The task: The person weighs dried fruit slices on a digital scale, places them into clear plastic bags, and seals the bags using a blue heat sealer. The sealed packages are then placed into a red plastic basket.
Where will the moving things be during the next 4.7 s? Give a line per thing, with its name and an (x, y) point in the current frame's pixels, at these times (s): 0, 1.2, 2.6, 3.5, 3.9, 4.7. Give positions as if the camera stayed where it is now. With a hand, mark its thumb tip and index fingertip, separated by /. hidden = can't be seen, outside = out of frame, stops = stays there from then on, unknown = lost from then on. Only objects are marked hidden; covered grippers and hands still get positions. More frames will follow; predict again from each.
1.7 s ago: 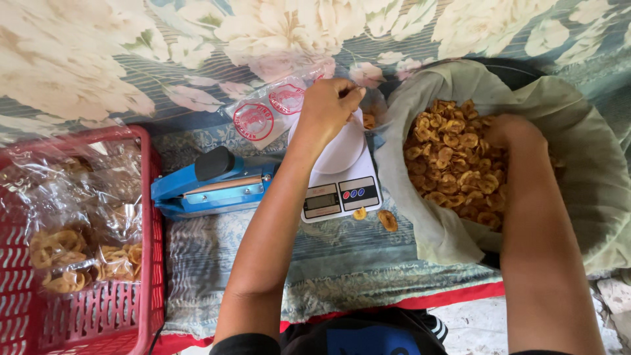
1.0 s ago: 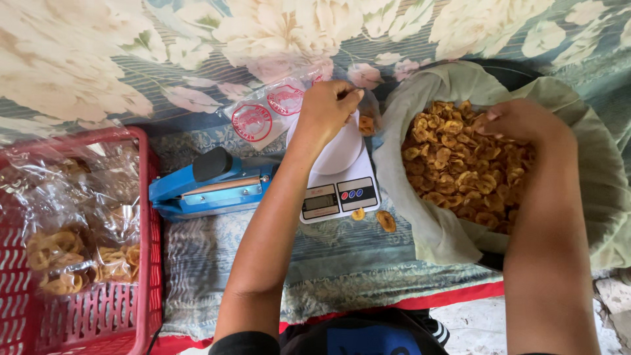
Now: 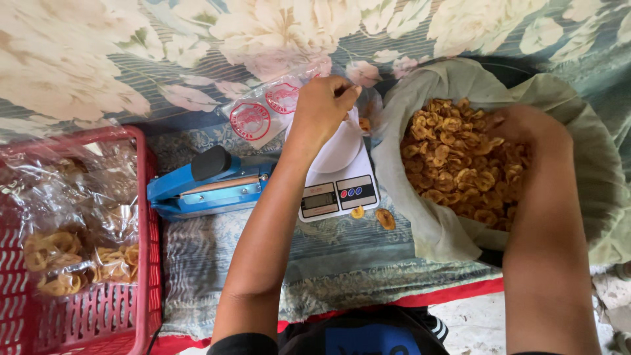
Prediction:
clear plastic bag of fruit slices: (367, 114) (353, 121) (353, 114) (355, 119) (353, 120) (348, 113)
dried fruit slice: hidden hidden (464, 109) (431, 81) (361, 90) hidden
left hand: (358, 89)/(352, 95) (350, 89)/(349, 98) (348, 86)/(343, 97) (351, 89)/(347, 96) (347, 88)/(347, 96) (336, 84)/(334, 93)
right hand: (489, 143)/(486, 134) (366, 107)/(375, 97) (467, 108)/(471, 101) (435, 84)/(433, 76) (360, 96)/(353, 70) (356, 104)/(352, 91)

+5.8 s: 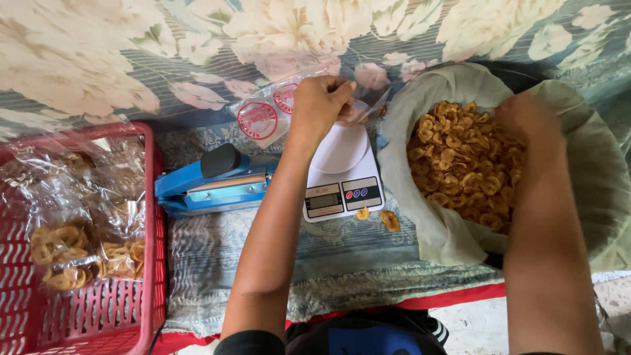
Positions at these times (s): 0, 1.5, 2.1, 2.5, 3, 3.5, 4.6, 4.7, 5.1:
clear plastic bag of fruit slices: (359, 108) (369, 108) (362, 111) (363, 109) (353, 113) (357, 117) (379, 120) (375, 116) (350, 117)
dried fruit slice: hidden (468, 109) (382, 86) (363, 117) hidden hidden hidden hidden hidden
left hand: (351, 84)/(352, 92) (355, 91)/(355, 101) (355, 88)/(357, 95) (349, 86)/(347, 93) (344, 80)/(343, 82) (346, 100)/(344, 97) (368, 107)/(367, 104) (366, 96)/(364, 97) (348, 89)/(344, 86)
right hand: (496, 109)/(499, 106) (471, 109)/(475, 104) (392, 95)/(393, 80) (385, 96)/(385, 79) (497, 126)/(506, 125) (478, 118)/(473, 116) (451, 153)/(459, 139) (451, 151)/(456, 139) (444, 103)/(446, 96)

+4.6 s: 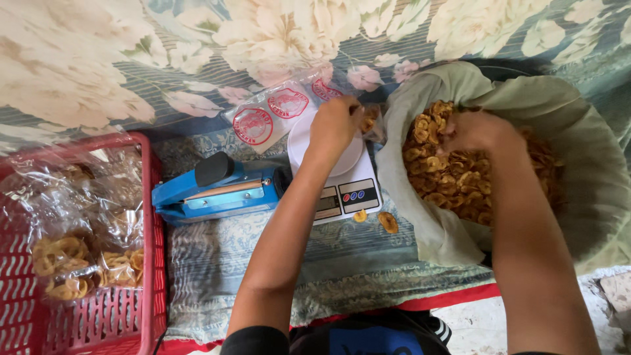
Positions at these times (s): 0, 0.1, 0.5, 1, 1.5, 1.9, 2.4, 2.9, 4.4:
clear plastic bag of fruit slices: (371, 120) (367, 116) (342, 118) (342, 117) (342, 117) (347, 109) (345, 117) stops
dried fruit slice: hidden hidden hidden hidden hidden hidden hidden (468, 120) (345, 100)
left hand: (359, 108)/(359, 104) (356, 97)/(355, 98) (338, 90)/(335, 87) (329, 97)/(321, 81) (321, 94)/(318, 90) (327, 91)/(322, 90) (335, 90)/(329, 90) (339, 94)/(333, 94) (331, 96)/(326, 81)
right hand: (445, 150)/(453, 135) (445, 148)/(450, 136) (434, 100)/(436, 94) (346, 100)/(345, 91) (358, 113)/(358, 106) (369, 86)/(357, 82) (435, 143)/(439, 128) (472, 135)/(477, 128) (353, 93)/(346, 82)

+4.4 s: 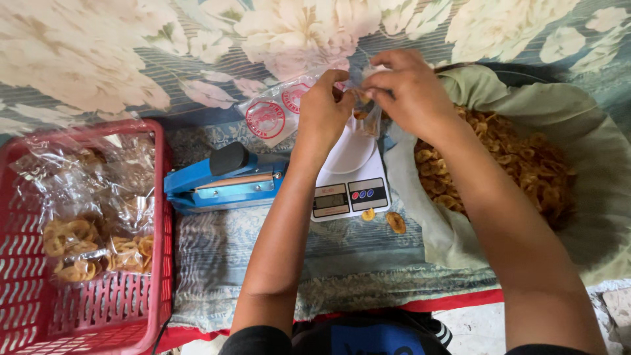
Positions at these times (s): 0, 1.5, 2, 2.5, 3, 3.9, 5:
clear plastic bag of fruit slices: (368, 113) (374, 120) (371, 128) (371, 129) (372, 127) (367, 126) (335, 105)
dried fruit slice: hidden hidden hidden (444, 159) (440, 164) (378, 97) hidden
left hand: (350, 93)/(345, 79) (366, 96)/(356, 98) (364, 96)/(355, 99) (367, 99)/(357, 101) (368, 100)/(360, 100) (359, 95)/(357, 95) (320, 87)/(324, 97)
right hand: (373, 91)/(366, 80) (444, 131)/(450, 128) (441, 174)/(428, 158) (452, 163)/(446, 151) (442, 171)/(444, 163) (378, 99)/(387, 95) (353, 130)/(359, 115)

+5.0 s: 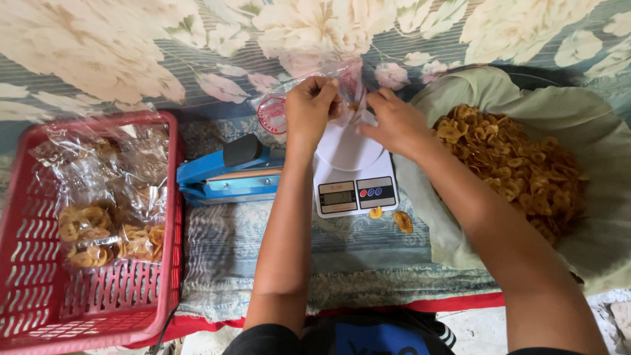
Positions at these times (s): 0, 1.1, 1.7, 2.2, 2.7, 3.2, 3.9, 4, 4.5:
clear plastic bag of fruit slices: (347, 101) (346, 127) (345, 132) (345, 131) (345, 129) (348, 126) (362, 119) stops
left hand: (333, 81)/(336, 92) (346, 136)/(342, 131) (335, 128)/(322, 117) (340, 145)/(324, 118) (338, 152)/(336, 127) (349, 147)/(348, 136) (359, 108)/(358, 104) (358, 108)/(356, 103) (363, 124)/(362, 116)
right hand: (364, 126)/(371, 111) (371, 123)/(372, 120) (403, 113)/(405, 110) (414, 111)/(415, 106) (462, 150)/(464, 143) (467, 126)/(467, 118) (373, 121)/(370, 111) (389, 113)/(383, 104) (439, 136)/(441, 122)

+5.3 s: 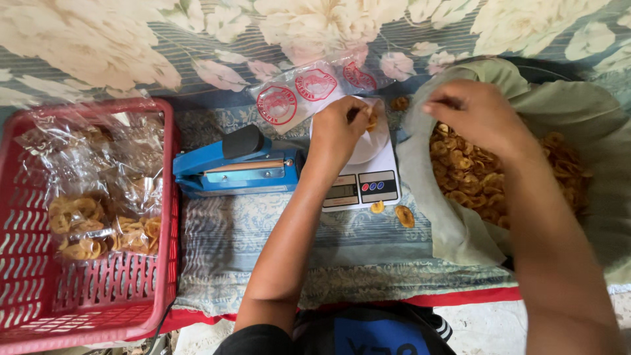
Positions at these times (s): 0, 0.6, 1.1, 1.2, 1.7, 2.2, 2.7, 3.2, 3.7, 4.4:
clear plastic bag of fruit slices: (370, 117) (370, 119) (374, 115) (371, 116) (348, 119) (346, 124) (348, 123) (348, 121) (341, 118) (345, 125)
dried fruit slice: hidden (449, 149) (380, 128) hidden hidden hidden hidden hidden hidden hidden
left hand: (367, 110)/(364, 108) (367, 116)/(368, 108) (366, 107)/(363, 106) (365, 104)/(363, 102) (350, 132)/(346, 121) (328, 118)/(327, 121) (337, 123)/(329, 110) (343, 153)/(330, 118) (347, 149)/(340, 119) (340, 126)/(322, 114)
right hand: (426, 119)/(426, 112) (454, 150)/(454, 142) (395, 131)/(401, 122) (380, 124)/(382, 115) (394, 110)/(390, 103) (398, 115)/(396, 109) (400, 114)/(396, 109) (371, 162)/(366, 155) (361, 144)/(355, 135) (469, 117)/(473, 112)

